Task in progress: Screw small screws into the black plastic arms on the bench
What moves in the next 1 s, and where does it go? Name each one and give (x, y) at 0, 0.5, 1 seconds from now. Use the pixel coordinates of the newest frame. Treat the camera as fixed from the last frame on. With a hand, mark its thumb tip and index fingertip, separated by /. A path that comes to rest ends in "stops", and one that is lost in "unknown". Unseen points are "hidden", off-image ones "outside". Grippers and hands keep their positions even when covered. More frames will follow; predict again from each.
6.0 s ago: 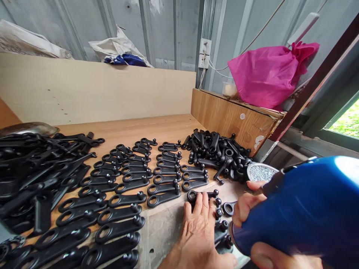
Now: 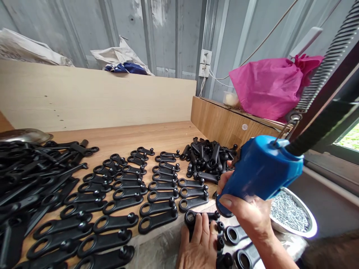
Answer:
blue electric screwdriver: (259, 173) hidden outside
left hand: (214, 240)/(214, 221) outside/(213, 220) (223, 261)/(216, 227)

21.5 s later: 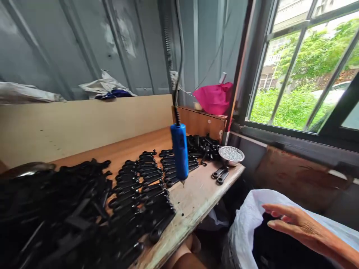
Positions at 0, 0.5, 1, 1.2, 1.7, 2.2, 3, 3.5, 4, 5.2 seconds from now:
blue electric screwdriver: (179, 152) (179, 152) (179, 152) (179, 152) (179, 152) (179, 152) (179, 152) (179, 152) (179, 152) (109, 177)
black plastic arm with knob: (218, 172) (218, 172) (218, 172) (218, 169) (214, 178) (215, 179) (199, 205) (197, 206) stops
black plastic arm with knob: (223, 176) (223, 176) (223, 176) (226, 173) (226, 181) (226, 181) (205, 211) (205, 207) (205, 214) (205, 214)

